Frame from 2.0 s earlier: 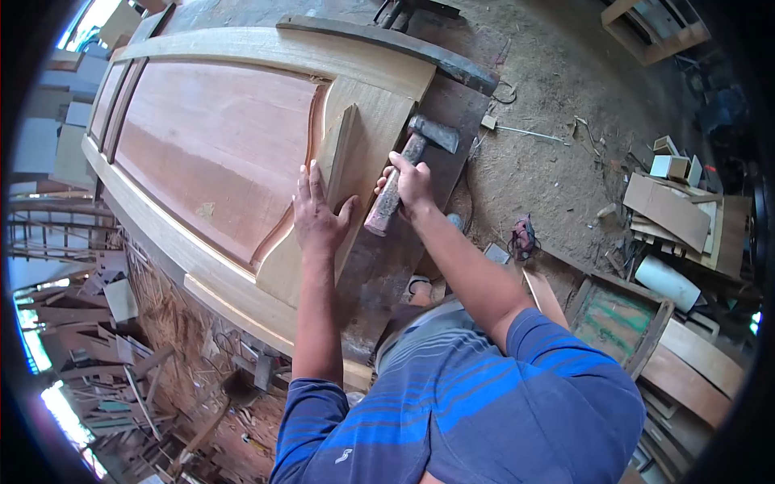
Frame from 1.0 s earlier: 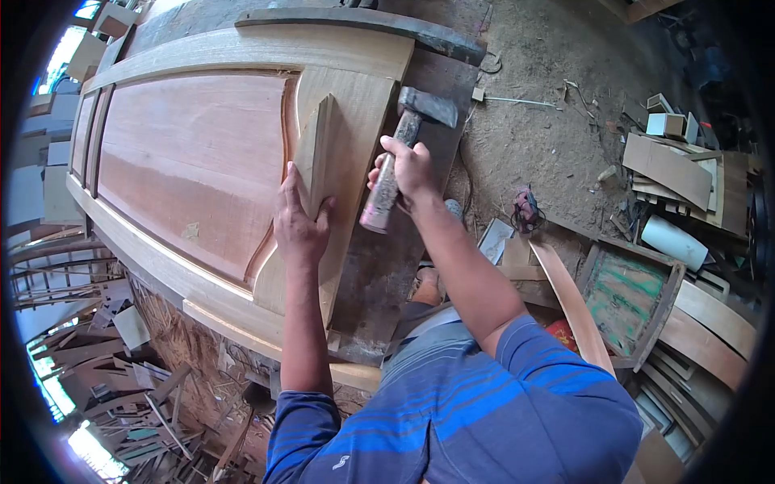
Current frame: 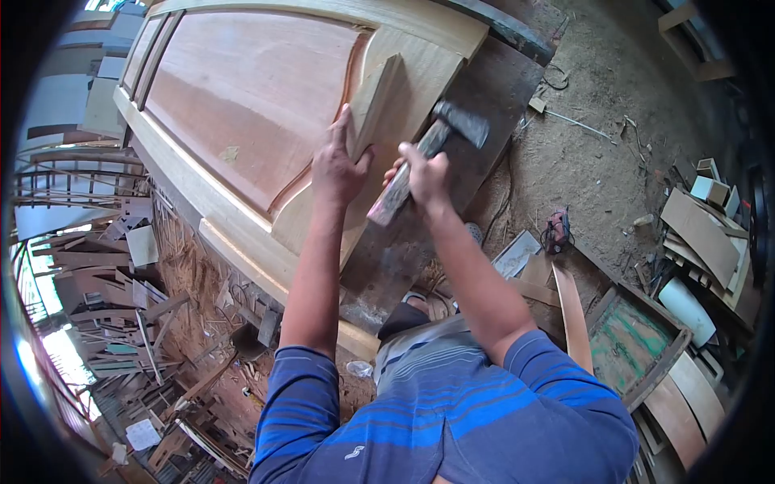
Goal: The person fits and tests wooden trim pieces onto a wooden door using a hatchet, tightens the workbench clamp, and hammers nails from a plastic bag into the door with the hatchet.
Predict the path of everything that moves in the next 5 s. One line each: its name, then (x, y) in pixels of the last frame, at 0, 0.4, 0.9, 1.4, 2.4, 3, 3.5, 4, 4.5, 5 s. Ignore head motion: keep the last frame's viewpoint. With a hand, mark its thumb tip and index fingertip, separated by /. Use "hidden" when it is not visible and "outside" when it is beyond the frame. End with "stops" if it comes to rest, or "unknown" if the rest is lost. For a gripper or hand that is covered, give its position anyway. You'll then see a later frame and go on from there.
hatchet with worn handle: (429, 144) (363, 264) (332, 290) (337, 299) (334, 308) (462, 385) (328, 301) (421, 355) (329, 306) (359, 306)
curved tapered wooden piece: (373, 106) (325, 177) (323, 181) (331, 189) (322, 198) (319, 203) (318, 200) (317, 205) (319, 196) (322, 189)
left hand: (373, 150)/(343, 107) (331, 215)/(300, 176) (329, 215)/(300, 175) (322, 219)/(307, 180) stops
right hand: (403, 142)/(404, 156) (344, 259)/(348, 264) (319, 286)/(322, 287) (313, 303)/(321, 302) (315, 306)/(320, 309) (470, 368)/(460, 365) (312, 300)/(319, 302) (421, 343)/(416, 347) (312, 306)/(320, 307) (348, 309)/(350, 310)

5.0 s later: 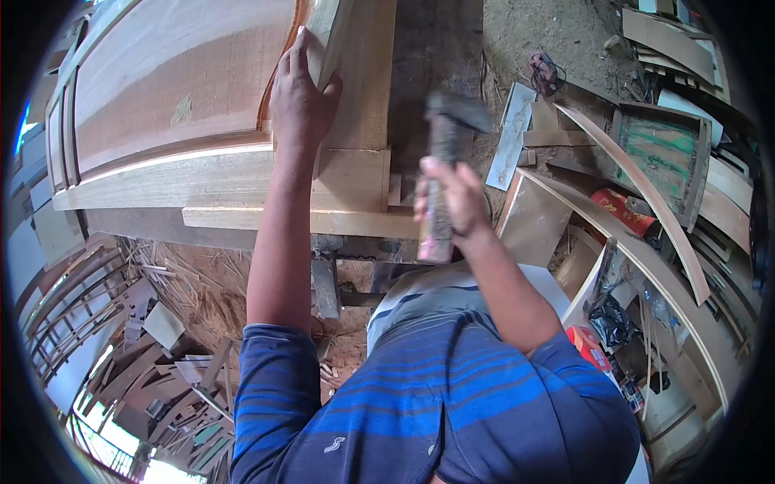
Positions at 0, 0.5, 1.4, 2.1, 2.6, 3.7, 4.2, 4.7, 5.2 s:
hatchet with worn handle: (444, 151) (408, 174) (409, 31) (415, 82) (416, 93) (421, 25) outside hidden hidden
curved tapered wooden piece: (325, 36) (328, 24) (316, 27) (318, 29) (320, 29) (310, 14) outside outside outside
left hand: (337, 74)/(302, 31) (339, 68)/(301, 26) (328, 72)/(287, 32) (326, 76)/(288, 33) (324, 62)/(277, 39) (311, 43)/(277, 48) outside outside outside
right hand: (434, 160)/(434, 169) (385, 178)/(392, 182) (394, 31)/(397, 45) (405, 96)/(409, 100) (413, 136)/(425, 112) (471, 50)/(451, 29) outside unknown

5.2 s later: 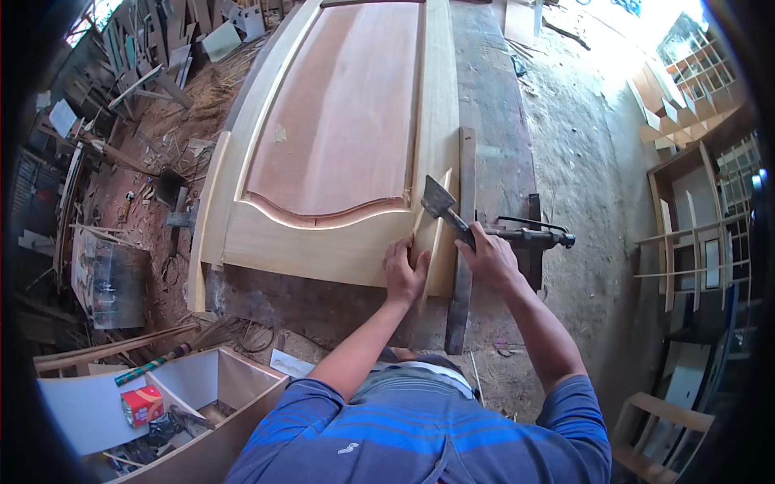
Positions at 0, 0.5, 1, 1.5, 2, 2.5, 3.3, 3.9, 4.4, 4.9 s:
hatchet with worn handle: (453, 219) (444, 219) (448, 213) (432, 218) (351, 249) (243, 222) (230, 205) (199, 195) (193, 191) (205, 200)
curved tapered wooden piece: (431, 236) (428, 238) (336, 229) (335, 226) (270, 230) (219, 218) (218, 222) (215, 217) stops
left hand: (428, 252)/(412, 236) (437, 267)/(410, 234) (316, 264)/(304, 230) (314, 264)/(302, 229) (262, 266)/(240, 244) (209, 246)/(193, 229) (216, 253)/(210, 238) (202, 236)/(199, 226) stops
right hand: (459, 243)/(473, 235) (447, 247)/(464, 234) (447, 238)/(461, 235) (430, 245)/(446, 237) (350, 273)/(367, 258) (246, 243)/(256, 226) (231, 226)/(241, 212) (200, 215)/(206, 198) (195, 210)/(205, 198) (211, 217)/(218, 207)

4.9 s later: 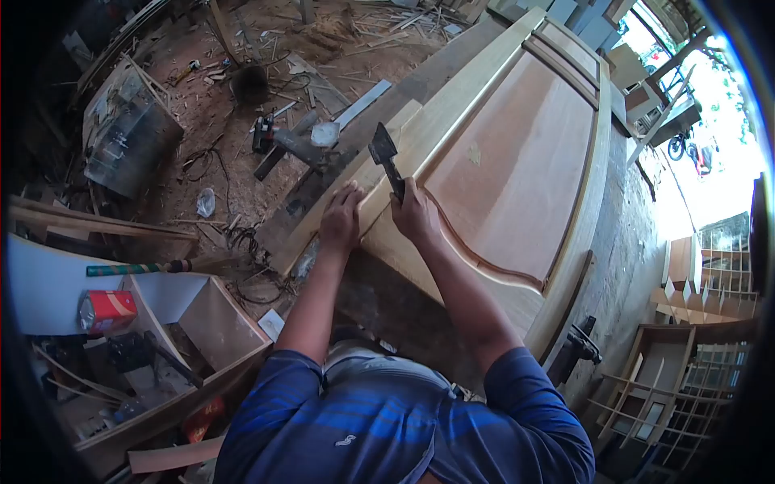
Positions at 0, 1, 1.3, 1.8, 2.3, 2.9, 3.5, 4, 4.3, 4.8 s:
hatchet with worn handle: (391, 169) (434, 263) (395, 320) (375, 294) hidden hidden hidden hidden hidden hidden
curved tapered wooden piece: (366, 181) (352, 292) (322, 325) (350, 298) (332, 285) stops
black plastic bag: (127, 351) (127, 351) (127, 351) (127, 351) (127, 351) (109, 347) (149, 296) (289, 297) (375, 315) (416, 320)
left hand: (355, 201)/(359, 190) (339, 320)/(342, 309) (329, 350)/(327, 342) (372, 323)/(359, 329) (132, 339)/(125, 356) (82, 367)/(83, 363) (108, 286)/(116, 286) (274, 321)/(268, 287) (365, 295)/(367, 301) (416, 306)/(425, 309)
right hand: (393, 196)/(404, 189) (433, 295)/(446, 280) (416, 343)/(414, 321) (382, 321)/(391, 297) (322, 301)/(326, 286) (185, 300)/(187, 293) (150, 303)/(140, 279) (298, 301)/(283, 279) (404, 328)/(408, 308) (433, 339)/(431, 326)

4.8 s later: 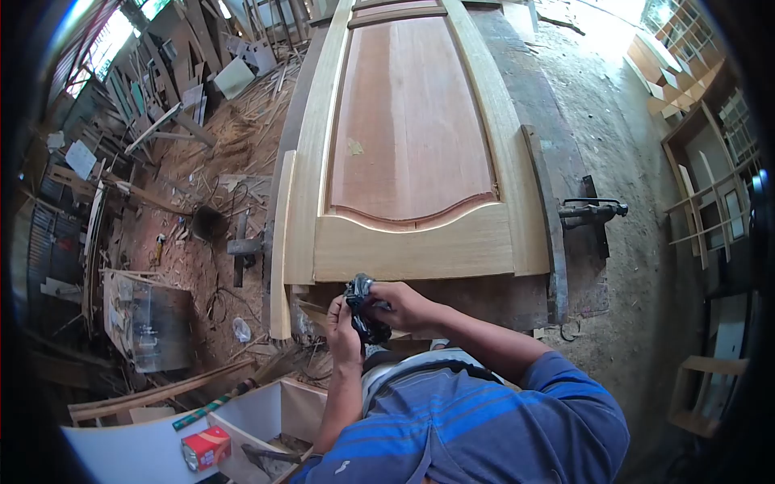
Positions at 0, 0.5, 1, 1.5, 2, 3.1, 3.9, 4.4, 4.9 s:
black plastic bag: (364, 309) (391, 303) (377, 280) (392, 242) (382, 247) (341, 215) (372, 183) stops
bunch of nails: hidden hidden hidden hidden hidden (425, 223) (434, 235) stops
left hand: (343, 300)/(353, 297) (379, 297)/(385, 305) (361, 270)/(368, 283) (412, 269)/(385, 238) (376, 254)/(377, 246) (317, 215)/(325, 208) (384, 271)/(381, 264) (341, 243)/(363, 237) (276, 239)/(289, 236)
right hand: (370, 316)/(365, 306) (373, 310)/(371, 311) (362, 282)/(361, 278) (368, 250)/(367, 240) (384, 234)/(375, 232) (431, 215)/(428, 213) (442, 213)/(443, 210) (355, 250)/(350, 241) (274, 244)/(271, 236)

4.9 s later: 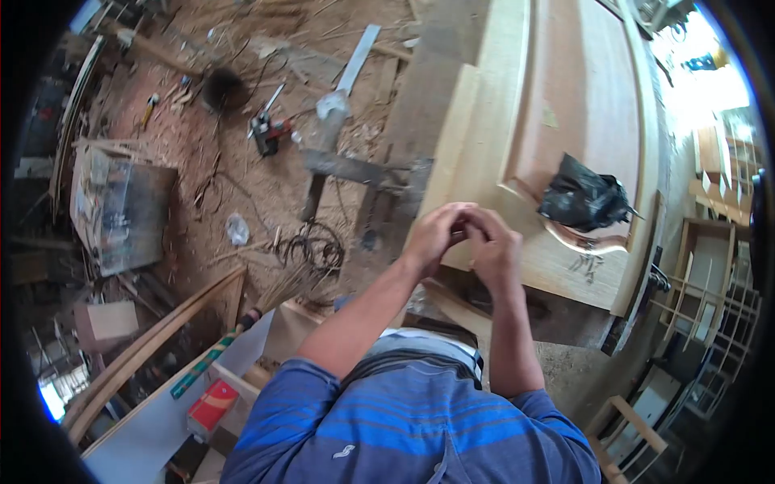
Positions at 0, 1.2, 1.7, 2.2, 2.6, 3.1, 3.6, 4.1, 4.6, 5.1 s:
hatchet with worn handle: hidden hidden (499, 302) (516, 321) (538, 328) (547, 262) (529, 221) (531, 210) (519, 208) (531, 213)
single nail: hidden hidden hidden hidden hidden (484, 209) (493, 190) stops
left hand: (457, 207)/(474, 208) (516, 226)/(516, 224) (475, 275)/(469, 269) (446, 252)/(441, 249) (509, 228)/(504, 223) (492, 213)/(487, 206) (493, 192)/(489, 186) (493, 197)/(492, 176) (493, 198)/(488, 173) (490, 197)/(482, 170)
right hand: (472, 224)/(471, 210) (538, 257)/(542, 247) (512, 322)/(517, 303) (519, 339)/(524, 326) (528, 353)/(534, 338) (535, 289)/(539, 277) (524, 248)/(534, 228) (526, 237)/(539, 212) stops

